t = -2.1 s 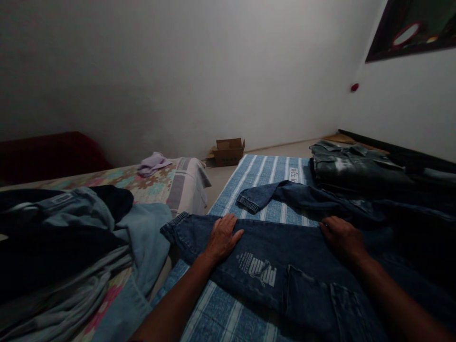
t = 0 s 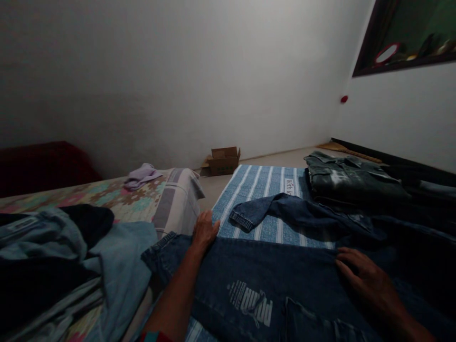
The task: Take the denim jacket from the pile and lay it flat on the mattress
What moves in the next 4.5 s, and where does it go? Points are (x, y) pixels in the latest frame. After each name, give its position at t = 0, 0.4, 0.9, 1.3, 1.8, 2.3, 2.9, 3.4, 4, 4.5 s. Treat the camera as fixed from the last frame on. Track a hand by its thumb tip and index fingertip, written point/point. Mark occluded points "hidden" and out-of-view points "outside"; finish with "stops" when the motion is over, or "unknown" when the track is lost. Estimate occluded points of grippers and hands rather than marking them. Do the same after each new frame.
left hand: (217, 221)/(214, 215) (219, 225)/(217, 218) (210, 233)/(211, 228) (200, 240)/(200, 236) (188, 247)/(190, 243) (188, 249)/(189, 245) (189, 248)/(190, 242) (191, 248)/(191, 244) (187, 253)/(186, 247) (184, 255)/(182, 249)
right hand: (337, 263)/(333, 260) (337, 264)/(334, 261) (328, 259)/(325, 256) (315, 254)/(313, 251) (300, 245)/(298, 245) (298, 243)/(296, 243) (299, 244)/(298, 243) (314, 274)/(310, 267) (308, 264)/(304, 261) (305, 261)/(301, 255)

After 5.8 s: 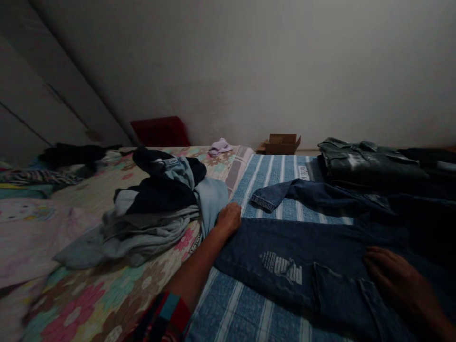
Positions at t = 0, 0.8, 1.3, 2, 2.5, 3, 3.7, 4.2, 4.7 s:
pile of light blue, navy and grey clothes: (160, 203) (161, 208) (160, 209) (139, 191) (170, 190) (187, 181) stops
left hand: (237, 216)/(240, 215) (209, 220)/(206, 205) (193, 206)/(203, 196) (158, 169)/(161, 165) (189, 186)/(190, 186) (262, 197)/(257, 191) (249, 209)/(243, 214) (250, 201)/(246, 208) (277, 193)/(267, 195)
right hand: (368, 264)/(362, 259) (369, 266)/(363, 261) (369, 266)/(363, 261) (367, 264)/(363, 260) (365, 255)/(358, 254) (398, 254)/(391, 250) outside outside outside

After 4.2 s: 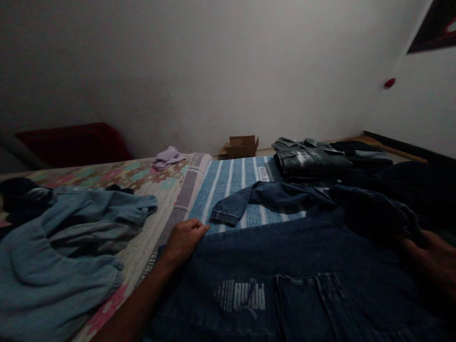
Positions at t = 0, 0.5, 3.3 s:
dark blue cargo jeans: (303, 247) (311, 252) (291, 255)
left hand: (209, 225)/(204, 235) (232, 217)/(222, 220) (162, 258)/(160, 256)

